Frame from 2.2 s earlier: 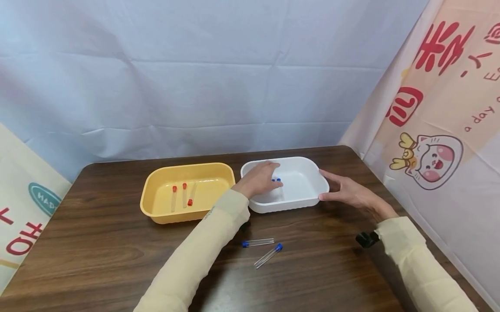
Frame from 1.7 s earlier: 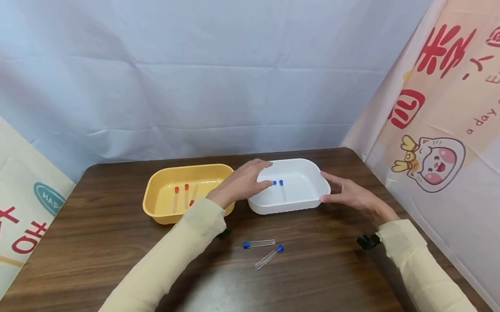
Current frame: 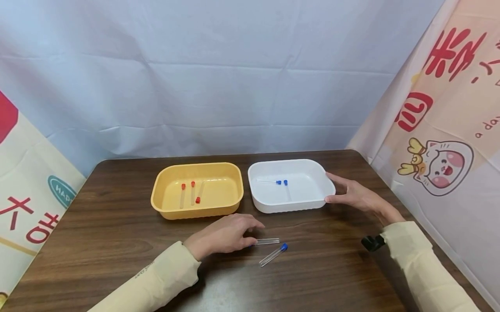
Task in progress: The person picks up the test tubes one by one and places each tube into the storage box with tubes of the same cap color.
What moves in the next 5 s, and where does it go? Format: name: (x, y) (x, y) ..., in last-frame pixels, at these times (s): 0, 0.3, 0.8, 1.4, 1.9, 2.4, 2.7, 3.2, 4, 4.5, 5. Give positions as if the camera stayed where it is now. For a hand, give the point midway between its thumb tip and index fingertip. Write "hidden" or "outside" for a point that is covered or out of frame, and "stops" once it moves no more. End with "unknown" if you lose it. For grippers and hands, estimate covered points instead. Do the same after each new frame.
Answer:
clear test tube with blue cap: (264, 242) (264, 242) (264, 242) (264, 240) (262, 240) (258, 239) (259, 240) (258, 241) (261, 241) (258, 239) (261, 230)
left hand: (266, 233) (266, 236) (267, 238) (261, 241) (260, 244) (260, 244) (266, 241) (266, 241) (269, 244) (266, 242) (269, 231)

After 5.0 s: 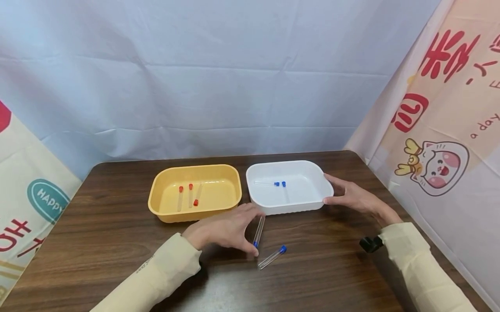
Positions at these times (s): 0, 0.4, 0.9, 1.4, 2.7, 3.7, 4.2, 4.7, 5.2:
clear test tube with blue cap: (259, 231) (262, 216) (268, 197) (275, 186) (280, 188) (279, 192) (277, 197) stops
left hand: (268, 233) (272, 216) (276, 198) (283, 187) (288, 187) (288, 189) (287, 180) (281, 181) (278, 197)

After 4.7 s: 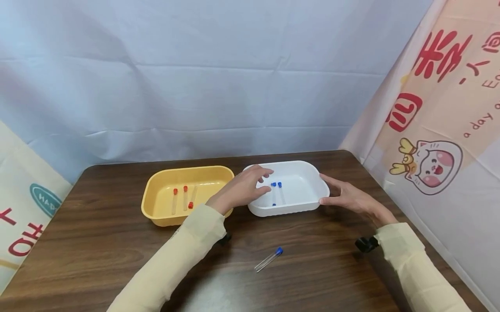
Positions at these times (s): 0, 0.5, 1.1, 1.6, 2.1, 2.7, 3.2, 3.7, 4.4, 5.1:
left hand: (278, 181) (274, 198) (268, 223) (273, 245) (276, 255) (278, 260) (276, 256) (274, 249) (272, 251) (271, 253)

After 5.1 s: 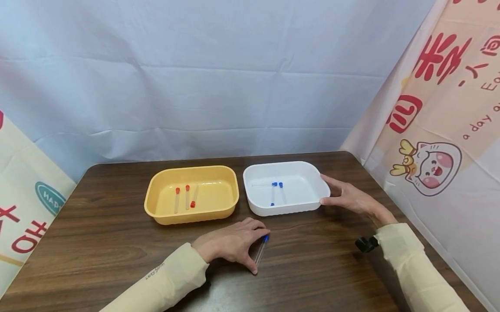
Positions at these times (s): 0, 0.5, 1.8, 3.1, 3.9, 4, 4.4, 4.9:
clear test tube with blue cap: (262, 251) (260, 252) (263, 249) (271, 197) (271, 185) (273, 185) (283, 185) (291, 184)
left hand: (270, 250) (270, 252) (270, 250) (278, 198) (278, 185) (280, 184) (290, 185) (299, 184)

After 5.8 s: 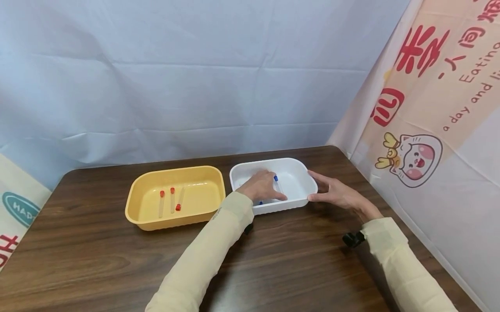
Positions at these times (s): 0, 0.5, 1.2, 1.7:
left hand: (286, 187) (289, 189) (287, 187) (275, 178)

